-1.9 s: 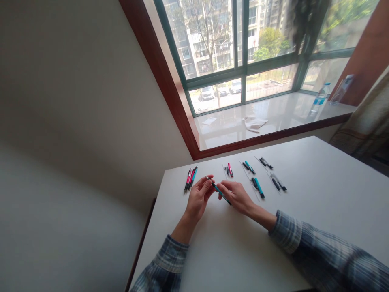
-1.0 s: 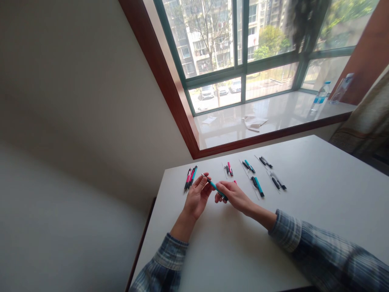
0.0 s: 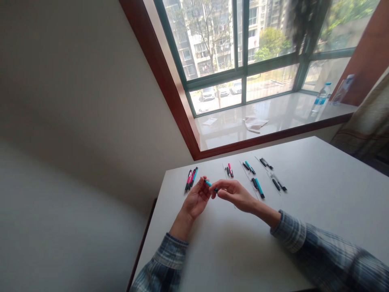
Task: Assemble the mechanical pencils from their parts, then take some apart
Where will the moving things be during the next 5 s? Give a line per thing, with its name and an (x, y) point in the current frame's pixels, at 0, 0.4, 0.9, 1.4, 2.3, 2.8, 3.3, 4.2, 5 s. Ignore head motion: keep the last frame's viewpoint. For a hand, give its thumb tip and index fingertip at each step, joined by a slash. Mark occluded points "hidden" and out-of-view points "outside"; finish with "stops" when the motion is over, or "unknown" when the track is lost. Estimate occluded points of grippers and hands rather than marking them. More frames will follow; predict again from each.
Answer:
teal mechanical pencil with black grip: (211, 186) (217, 175) (216, 182) (204, 177) (196, 177) (196, 178) (198, 180) (194, 178) (186, 181)
left hand: (203, 178)/(205, 179) (206, 181)/(205, 175) (214, 189)/(211, 184) (203, 183)/(203, 182) (196, 182)/(195, 178) (196, 184)/(196, 180) (199, 184)/(198, 178) (196, 177)/(198, 172) (189, 181)/(188, 174)
right hand: (217, 192)/(210, 192) (233, 168)/(223, 173) (229, 169)/(222, 174) (223, 175)/(218, 182) (215, 188)/(212, 198) (214, 189)/(212, 200) (213, 191)/(211, 201) (214, 193)/(212, 203) (236, 173)/(234, 177)

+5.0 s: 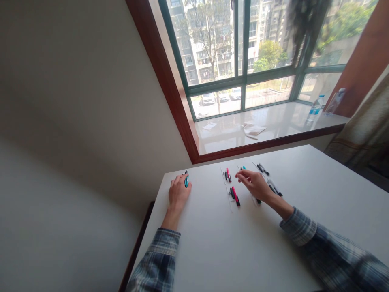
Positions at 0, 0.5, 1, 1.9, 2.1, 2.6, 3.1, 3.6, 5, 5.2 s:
black pencil grip section: (226, 176) (226, 176) (226, 176) (226, 176) (226, 176) (226, 176) (226, 176) (228, 176) (226, 181) (230, 186)
small silver pencil tip: (224, 173) (224, 173) (224, 173) (224, 171) (223, 170) (237, 176) (237, 176) (237, 177) (238, 178) (236, 181)
left hand: (188, 182)/(188, 175) (190, 182)/(188, 176) (209, 183)/(212, 180) (224, 171)/(224, 170) (223, 168)/(223, 170) (240, 174)/(239, 179) (225, 174)/(226, 171) (226, 175)/(227, 173) (225, 184)/(222, 180) (230, 187)/(229, 185)
right hand: (238, 175)/(235, 179) (233, 183)/(232, 186) (235, 182)/(233, 182) (235, 184)/(232, 184) (235, 182)/(231, 180) (237, 177)/(239, 178) (239, 178)/(236, 177) (239, 180)/(235, 178) (238, 178)/(238, 177) (237, 182)/(238, 179)

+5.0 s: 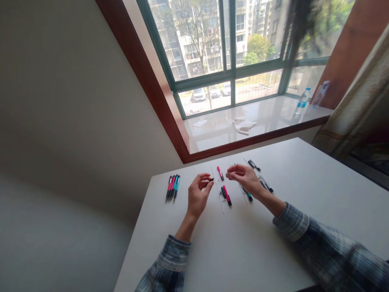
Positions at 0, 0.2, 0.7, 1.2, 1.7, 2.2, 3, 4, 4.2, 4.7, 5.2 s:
black pencil grip section: (209, 179) (214, 184) stops
small silver pencil tip: (227, 174) (225, 178) (222, 181) stops
left hand: (214, 182)/(211, 177) (219, 185)/(219, 183) (221, 186)/(221, 183) stops
right hand: (227, 174)/(227, 173) (226, 178)/(227, 175) (224, 182)/(225, 178) (223, 182)/(223, 181) (224, 184)/(222, 183) (223, 182)/(223, 185) (223, 183)/(222, 183) (224, 183)/(225, 187) (224, 183)/(227, 188) (224, 182)/(227, 188) (224, 183)/(231, 191)

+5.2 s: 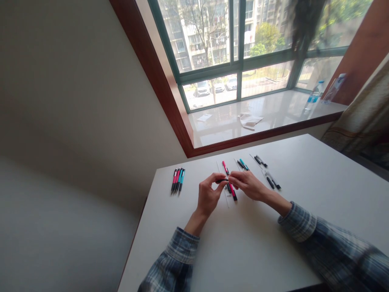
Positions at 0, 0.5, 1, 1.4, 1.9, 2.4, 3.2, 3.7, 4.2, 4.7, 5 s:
black pencil grip section: (221, 181) (221, 181) (221, 180) (224, 179) (225, 179) (224, 179) (223, 180) (217, 174) (221, 174) stops
left hand: (228, 181)/(227, 179) (228, 182)/(227, 179) (227, 180)/(228, 179) (226, 180)/(231, 176) (225, 180)/(224, 190) (221, 177)/(222, 190) (220, 177)/(219, 192) (217, 173)/(223, 177) (223, 175)/(220, 168) (221, 172)/(217, 168) (225, 174)/(220, 169)
right hand: (228, 179)/(235, 187) (229, 176)/(238, 186) (231, 172)/(238, 187) (230, 172)/(238, 187) (228, 176)/(238, 187) (228, 179)/(226, 178) (229, 180)/(228, 180) (233, 174)/(233, 175) (232, 178)/(236, 185) (225, 183)/(227, 189) (225, 181)/(225, 188)

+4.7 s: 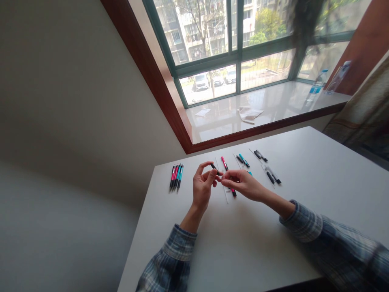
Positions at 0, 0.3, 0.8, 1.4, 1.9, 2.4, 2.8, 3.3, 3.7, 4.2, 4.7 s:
black pencil grip section: (216, 170) (218, 170) (219, 169) (222, 171) (223, 172) (223, 173) stops
left hand: (218, 170)/(213, 164) (221, 171)/(217, 166) (223, 171)/(219, 165) (225, 178)/(220, 166) (225, 180)/(222, 168) (224, 180)/(222, 168) (223, 181)/(222, 168) (223, 180)/(222, 169) (221, 176)/(222, 168) (217, 170)/(218, 169) (216, 170)/(218, 170)
right hand: (222, 181)/(224, 187) (222, 178)/(222, 186) (223, 177)/(224, 184) (226, 179)/(229, 184) (228, 181)/(233, 185) (227, 182)/(232, 186) (227, 182)/(233, 187) (226, 182)/(232, 188) (227, 182)/(231, 186) (226, 180)/(228, 185) (224, 179)/(228, 185)

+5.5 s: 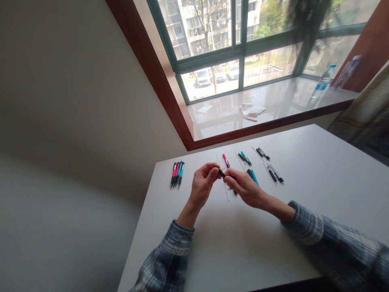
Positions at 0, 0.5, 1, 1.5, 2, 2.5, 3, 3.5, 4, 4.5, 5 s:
left hand: (219, 170)/(220, 169) (220, 170)/(220, 170) (221, 171)/(221, 169) (221, 171)/(221, 170) (217, 168)/(218, 164) (219, 170)/(217, 166) (223, 174)/(222, 170) (225, 175)/(224, 172) stops
right hand: (225, 179)/(227, 185) (225, 177)/(226, 185) (226, 177)/(227, 184) (225, 177)/(226, 185) (227, 174)/(226, 178) (231, 167)/(233, 168) (228, 171)/(227, 167) (227, 173)/(225, 170) (227, 172)/(226, 171) (228, 171)/(233, 179) (228, 171)/(233, 178)

